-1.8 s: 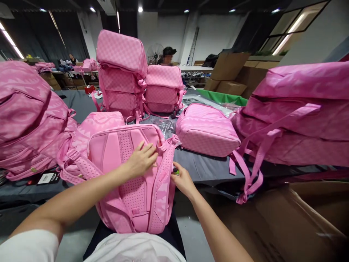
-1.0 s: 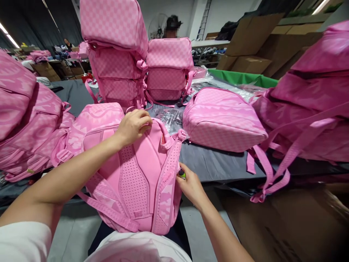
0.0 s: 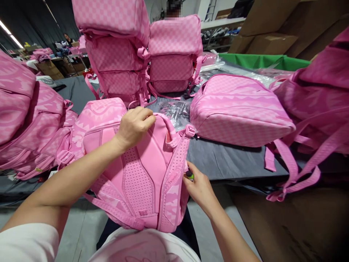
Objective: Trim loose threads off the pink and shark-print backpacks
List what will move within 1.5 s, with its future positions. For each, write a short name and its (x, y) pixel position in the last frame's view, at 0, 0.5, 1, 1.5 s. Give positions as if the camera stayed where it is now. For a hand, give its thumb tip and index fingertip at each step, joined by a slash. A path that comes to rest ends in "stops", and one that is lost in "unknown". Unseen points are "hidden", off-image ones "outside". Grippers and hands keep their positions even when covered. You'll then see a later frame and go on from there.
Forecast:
pink backpack with mesh back panel: (139, 175) (139, 172) (137, 170) (129, 168)
green pen-shaped lighter: (189, 175) (193, 177) (165, 133) (158, 128)
left hand: (152, 117)/(152, 120) (146, 111)/(144, 115) (150, 115)/(151, 118) (149, 117)/(149, 119)
right hand: (183, 175)/(179, 161) (187, 174)/(183, 164) (161, 128)/(158, 127) (155, 124)/(153, 127)

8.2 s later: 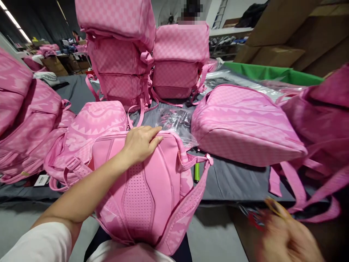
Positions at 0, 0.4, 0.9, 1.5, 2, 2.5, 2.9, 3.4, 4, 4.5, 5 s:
pink backpack with mesh back panel: (143, 191) (139, 190) (139, 186) (140, 185) (139, 186) (140, 185) stops
small thread snips: (277, 209) (178, 155) (175, 147) (247, 205) (172, 143) (170, 139) (170, 139) (169, 139) (173, 141) (168, 141) (170, 141)
left hand: (161, 136)/(160, 129) (161, 136)/(158, 136) stops
right hand: (268, 215)/(262, 198) (176, 156)/(178, 147) (175, 150)/(177, 142) (231, 202)/(237, 192) (174, 144)/(174, 139) (173, 143)/(172, 137) (173, 143)/(173, 137) (173, 143)/(172, 136) (174, 145)/(176, 138) (170, 145)/(170, 140) (171, 145)/(173, 137)

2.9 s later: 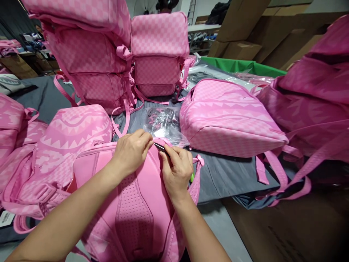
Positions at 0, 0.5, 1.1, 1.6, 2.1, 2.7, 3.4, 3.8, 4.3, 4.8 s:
small thread snips: (160, 147) (159, 146) (164, 149) (159, 150) (160, 150) (164, 154) stops

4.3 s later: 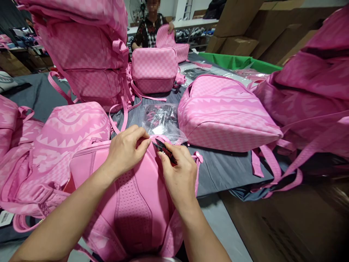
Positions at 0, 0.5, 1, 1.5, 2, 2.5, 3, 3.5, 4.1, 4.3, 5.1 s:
pink backpack with mesh back panel: (130, 199) (130, 199) (130, 201) (130, 201) (132, 203) (125, 195) (140, 193) (137, 201) (109, 251) outside (84, 230)
green pen-shaped lighter: (193, 171) (193, 171) (193, 171) (193, 171) (193, 171) (193, 171) (193, 171) (193, 171) (203, 175) (259, 239) (157, 193)
small thread snips: (164, 149) (162, 148) (165, 150) (163, 151) (165, 151) (153, 147) (247, 217) hidden hidden hidden hidden
left hand: (147, 139)/(147, 142) (148, 139)/(147, 142) (147, 140)/(147, 142) (148, 140)/(147, 142) (149, 140)/(146, 142) (148, 142)/(142, 141) (147, 142)/(143, 136) (145, 145)/(136, 134) (112, 177)/(95, 173) (51, 203)/(37, 197) (128, 195)/(124, 188)
right hand: (163, 152)/(161, 142) (162, 151)/(162, 143) (163, 153)/(162, 145) (161, 152)/(160, 143) (162, 153)/(160, 143) (157, 154)/(156, 146) (255, 197)/(250, 200) (259, 186)/(256, 183) (201, 179)/(199, 163) (242, 232)/(237, 209) (144, 188)/(151, 172)

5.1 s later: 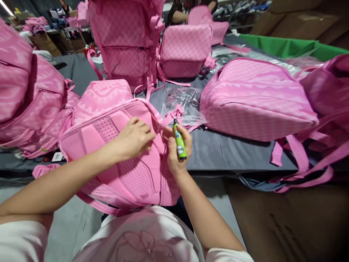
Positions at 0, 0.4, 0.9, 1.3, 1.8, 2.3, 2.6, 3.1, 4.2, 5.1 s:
pink backpack with mesh back panel: (123, 159) (129, 153) (121, 149) (114, 149) (116, 148) (118, 149) (121, 157) (127, 177) (158, 179) (159, 175)
green pen-shaped lighter: (179, 140) (188, 141) (184, 148) (178, 148) (178, 145) (180, 148) (178, 149) (209, 227) (174, 177) (175, 137)
left hand: (153, 147)/(150, 142) (146, 134)/(137, 128) (158, 153)/(154, 148) (156, 151)/(154, 149) (156, 151)/(153, 149) (155, 150)/(153, 149) (154, 152)/(149, 148) (171, 175)/(148, 169) (157, 152)/(176, 117) (157, 146)/(175, 118)
right hand: (168, 139)/(176, 127) (178, 137)/(185, 129) (170, 145)/(168, 147) (165, 145)/(164, 146) (165, 144)/(164, 147) (166, 145)/(164, 146) (165, 148)/(164, 150) (172, 179)/(196, 180) (167, 169)/(163, 162) (169, 146)/(171, 126)

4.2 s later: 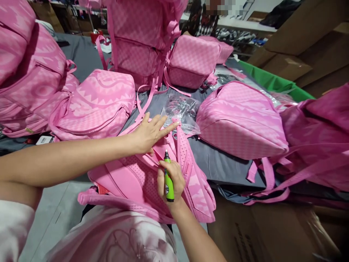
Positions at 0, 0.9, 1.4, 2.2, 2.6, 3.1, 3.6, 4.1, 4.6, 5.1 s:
pink backpack with mesh back panel: (150, 178) (151, 175) (151, 173) (149, 167) (148, 168) (147, 167) (148, 165) (148, 167) (152, 169) (155, 172)
green pen-shaped lighter: (168, 178) (172, 141) (171, 138) (170, 150) (168, 153) (168, 151) (169, 153) (168, 152) (161, 148) (158, 150)
left hand: (153, 153)/(178, 123) (153, 147)/(176, 123) (157, 141)/(171, 124) (155, 139)/(166, 121) (156, 139)/(166, 121) (157, 137)/(165, 121) (156, 134)/(165, 121) (156, 137)/(166, 121) (146, 137)/(156, 114) (144, 136)/(158, 115)
right hand: (161, 170)/(159, 163) (164, 148)/(170, 130) (163, 145)/(170, 128) (165, 150)/(159, 149) (162, 152)/(155, 149) (163, 151)/(156, 147) (162, 152)/(155, 146) (161, 151)/(155, 146) (157, 149)/(152, 144) (154, 149)/(149, 144)

